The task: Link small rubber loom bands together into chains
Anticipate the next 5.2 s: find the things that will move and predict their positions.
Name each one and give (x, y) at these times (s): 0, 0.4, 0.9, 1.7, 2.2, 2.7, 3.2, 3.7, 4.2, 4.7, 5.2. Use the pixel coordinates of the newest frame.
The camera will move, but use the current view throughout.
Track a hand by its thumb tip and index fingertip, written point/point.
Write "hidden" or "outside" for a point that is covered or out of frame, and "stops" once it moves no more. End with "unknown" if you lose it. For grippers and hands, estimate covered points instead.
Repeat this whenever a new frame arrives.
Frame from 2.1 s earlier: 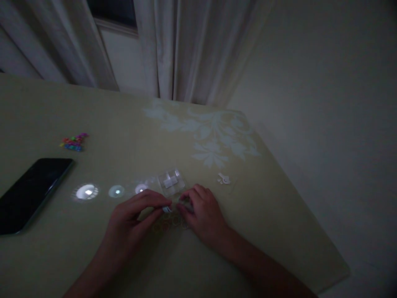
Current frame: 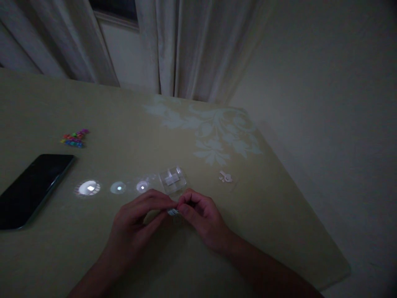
bunch of light blue loom bands: (172, 212) (167, 205) (174, 211) (172, 185) stops
bunch of pink loom bands: hidden hidden hidden (185, 213) (185, 213) (185, 213) (185, 213) (190, 216) (174, 200) (186, 214) (180, 207)
left hand: (169, 209)/(177, 207) (166, 206)/(173, 201) (167, 209)/(174, 206) (163, 182)/(169, 181) (151, 192)/(173, 180) (157, 208)/(176, 206) (183, 208)/(185, 212) (184, 212)/(193, 212) (173, 199)/(173, 197) (184, 211)/(192, 214) (178, 204)/(183, 205)
right hand: (179, 206)/(180, 212) (177, 227)/(176, 224) (184, 204)/(185, 203) (212, 190)/(210, 189) (192, 202)/(189, 199) (199, 233)/(200, 230) (195, 216)/(198, 216) (192, 214)/(191, 213) (177, 227)/(179, 225) (191, 212)/(191, 215) (190, 201)/(190, 201)

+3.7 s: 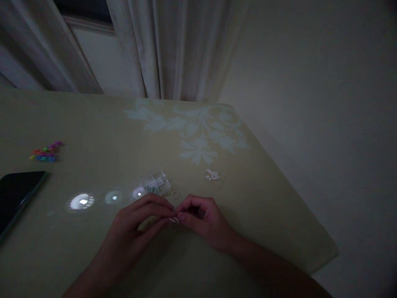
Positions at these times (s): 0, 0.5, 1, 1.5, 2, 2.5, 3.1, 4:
bunch of pink loom bands: (174, 220) (154, 206) (168, 218) (161, 212) (159, 210) (149, 200) (151, 203) (159, 210)
left hand: (167, 216)/(175, 216) (152, 205)/(152, 202) (167, 215)/(174, 218) (159, 210)/(163, 210) (158, 209)/(163, 208) (147, 198)/(149, 196) (147, 202)/(151, 200) (157, 208)/(160, 206)
right hand: (175, 218)/(176, 217) (165, 233)/(168, 230) (173, 216)/(175, 218) (178, 204)/(178, 203) (162, 208)/(164, 210) (156, 221)/(155, 217) (158, 219)/(159, 215) (164, 208)/(163, 209)

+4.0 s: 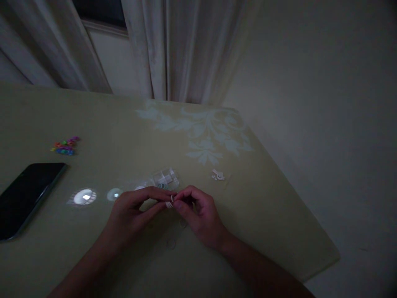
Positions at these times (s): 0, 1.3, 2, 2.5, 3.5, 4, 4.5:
bunch of pink loom bands: (169, 204) (172, 200) (172, 183) stops
bunch of yellow loom bands: (153, 223) (153, 223) (153, 223) (157, 217) (166, 202) (167, 207) (169, 209)
left hand: (168, 202)/(171, 200) (170, 197)/(175, 192) (157, 194)/(158, 195) unknown
right hand: (175, 203)/(174, 203) (180, 200)/(180, 203) (175, 210)/(178, 208) (182, 211)/(182, 209) (176, 209)/(175, 207) (178, 208)/(178, 207) (179, 212)/(179, 209)

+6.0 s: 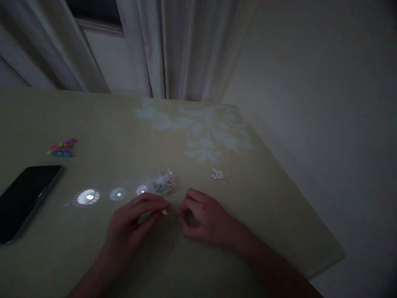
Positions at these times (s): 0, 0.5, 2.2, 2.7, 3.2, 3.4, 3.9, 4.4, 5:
bunch of yellow loom bands: (166, 213) (169, 214) (158, 175) stops
bunch of lilac loom bands: hidden hidden (186, 210) (186, 210) (186, 210) (186, 210) (186, 210) (184, 212) (176, 222)
left hand: (160, 210)/(169, 209) (165, 213)/(171, 210) (146, 180)/(161, 173) (165, 231)/(171, 235) (169, 229)/(171, 236) (170, 226)/(174, 228) (168, 220)/(176, 221) (170, 217)/(173, 219) (166, 220)/(176, 219)
right hand: (182, 223)/(183, 220) (175, 209)/(179, 211) unknown

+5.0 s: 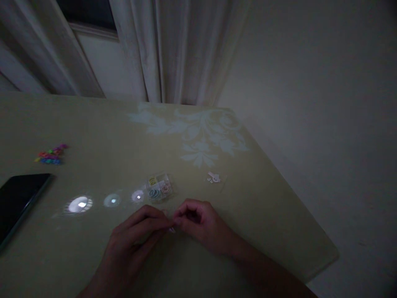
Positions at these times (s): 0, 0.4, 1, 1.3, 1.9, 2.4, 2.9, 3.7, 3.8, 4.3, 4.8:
clear plastic compartment box: (159, 188) (159, 188) (159, 188) (159, 188) (159, 188) (160, 186) (165, 188) (162, 188) (161, 187) (162, 188) (184, 212)
clear lid with white print: (215, 180) (215, 180) (215, 180) (215, 180) (213, 180) (212, 180) (202, 184) (204, 185) (205, 185) (204, 184) (186, 211)
bunch of lilac loom bands: (172, 229) (146, 207) (152, 211) (162, 222) (161, 182) hidden hidden hidden hidden hidden hidden
left hand: (161, 227)/(172, 227) (148, 207)/(148, 204) (150, 209)/(154, 206) (159, 217)/(166, 216) (157, 182)/(162, 183) (155, 188)/(150, 170) (154, 189)/(156, 180) (150, 176)/(151, 182) (148, 174)/(150, 181) (157, 176)/(158, 167) (176, 222)/(179, 191)
right hand: (173, 221)/(174, 221) (175, 212)/(176, 211) (169, 215)/(170, 213) (167, 216)/(171, 218) (200, 182)/(199, 176) (205, 184)/(207, 172) (195, 192)/(197, 176) (195, 192)/(199, 175) (196, 191)/(200, 174) (196, 192)/(199, 175) (178, 230)/(174, 202)

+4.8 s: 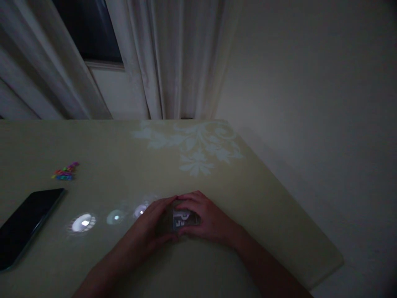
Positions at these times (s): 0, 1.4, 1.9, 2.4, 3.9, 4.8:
clear plastic compartment box: (182, 219) hidden (223, 170) hidden (177, 211) (178, 208)
clear lid with white print: (183, 218) hidden (223, 168) hidden (178, 212) (203, 195)
left hand: (175, 231)/(177, 199) (178, 199)/(175, 186) (181, 208)/(179, 199) (182, 208)/(178, 202) (177, 215)/(175, 194) (173, 207)/(178, 194)
right hand: (176, 237)/(172, 210) (200, 179)/(200, 168) (161, 236)/(155, 211) (207, 173)/(212, 159) (176, 225)/(178, 193) (176, 220)/(178, 198)

